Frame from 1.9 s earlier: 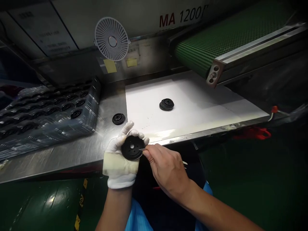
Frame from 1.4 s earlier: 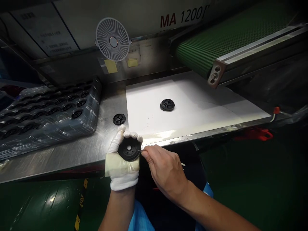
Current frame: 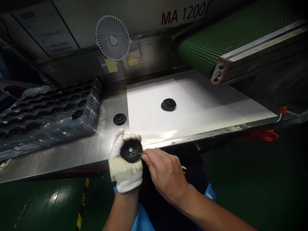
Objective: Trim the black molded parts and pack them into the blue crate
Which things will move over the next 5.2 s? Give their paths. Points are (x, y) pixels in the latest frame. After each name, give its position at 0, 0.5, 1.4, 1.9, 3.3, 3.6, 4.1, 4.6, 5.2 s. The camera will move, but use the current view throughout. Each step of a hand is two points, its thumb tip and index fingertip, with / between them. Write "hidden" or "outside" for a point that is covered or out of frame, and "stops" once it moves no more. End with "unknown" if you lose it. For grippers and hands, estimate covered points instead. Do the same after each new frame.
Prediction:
black round molded part: (131, 151) (133, 151) (132, 150) (131, 151) (138, 151) (146, 154) (139, 159) (140, 162) (140, 163)
white utility knife: (163, 161) (165, 159) (161, 166) (167, 160) (181, 142) (225, 145) (195, 163) (185, 159) (182, 157)
left hand: (122, 137)/(120, 133) (125, 138)/(130, 128) (127, 134)/(129, 131) (125, 135)/(125, 130) (128, 144)/(133, 128) (137, 138)/(146, 133) (133, 139)/(136, 139) (133, 146)/(135, 142) (134, 147)/(137, 144)
right hand: (146, 155)/(146, 160) (147, 153)/(149, 159) (143, 161)/(145, 168) (150, 154)/(161, 163) (190, 136)/(185, 120) (191, 141)/(185, 135) (158, 157)/(157, 154) (154, 157)/(155, 160) (152, 155)/(154, 160)

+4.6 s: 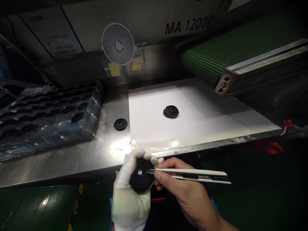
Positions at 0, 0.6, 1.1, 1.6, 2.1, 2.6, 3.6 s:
black round molded part: (142, 175) (142, 178) (141, 178) (140, 178) (139, 177) (144, 167) (142, 168)
white utility knife: (192, 175) (187, 172) (186, 172) (185, 173) (184, 171) (179, 157) (182, 161)
left hand: (135, 156)/(137, 152) (136, 158)/(139, 155) (135, 159)/(140, 157) (134, 157)/(139, 156) (132, 157)/(136, 156) (134, 154)/(138, 145) (153, 163)/(149, 160)
right hand: (157, 171)/(158, 173) (156, 168)/(157, 173) (154, 169)/(156, 173) (153, 168)/(155, 172) (151, 168)/(153, 172) (159, 157)/(159, 159) (160, 162)/(159, 164)

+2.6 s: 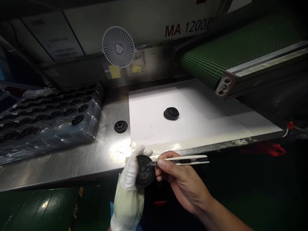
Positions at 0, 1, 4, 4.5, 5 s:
black round molded part: (144, 170) (143, 172) (117, 122) stops
black round molded part: (171, 112) (171, 112) hidden (134, 157) (137, 163)
white utility knife: (180, 160) (183, 165) hidden (174, 173) (172, 174)
left hand: (135, 157)/(139, 148) (154, 167)/(150, 164) unknown

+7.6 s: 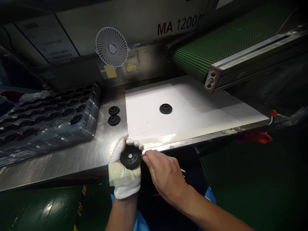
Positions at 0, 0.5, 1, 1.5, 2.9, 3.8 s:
white utility knife: (163, 164) (159, 169) (159, 168) (159, 168) (163, 167) (161, 170)
left hand: (123, 141)/(125, 137) (123, 142)/(126, 134) (124, 139)/(125, 136) (123, 139)/(122, 136) (127, 144)/(131, 133) (124, 141)/(126, 136)
right hand: (146, 158)/(148, 165) (142, 163)/(144, 170) (142, 163)/(143, 170) (142, 162)/(144, 169) (145, 161)/(146, 168) (142, 165)/(145, 172)

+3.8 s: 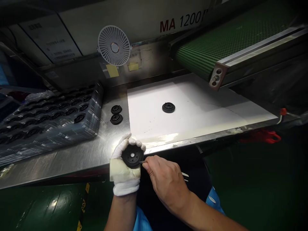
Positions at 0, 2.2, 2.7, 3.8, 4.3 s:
black round molded part: (132, 155) (115, 128) stops
black round molded part: (168, 108) (134, 141) (138, 158) hidden (140, 157)
white utility knife: (165, 169) (181, 155) (174, 163) (169, 172) (176, 163)
left hand: (128, 140)/(129, 135) (126, 126)/(133, 124) (133, 141)/(135, 137) unknown
right hand: (145, 164)/(148, 171) (172, 154)/(163, 151) (155, 158)/(157, 165) (151, 164)/(154, 171) (158, 158)/(162, 166)

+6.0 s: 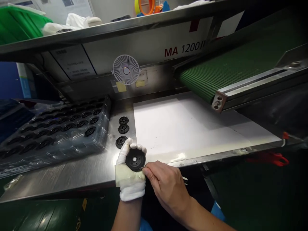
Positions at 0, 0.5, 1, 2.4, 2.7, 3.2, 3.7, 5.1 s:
black round molded part: (135, 159) (140, 151) (143, 151) (139, 154) (142, 155) stops
white utility knife: (164, 174) (168, 163) (171, 162) (165, 170) (169, 167) stops
left hand: (129, 144)/(130, 140) (135, 138)/(135, 134) (136, 139)/(138, 133) (131, 143)/(130, 138) (136, 144)/(138, 136) (137, 142)/(140, 136) (136, 142)/(138, 137) (134, 143)/(134, 138)
right hand: (146, 168)/(148, 175) (151, 157)/(151, 162) (154, 156)/(154, 161) (149, 163)/(147, 166) (152, 161)/(150, 164) (151, 162)/(149, 165) (150, 165)/(149, 167) (152, 162)/(151, 165)

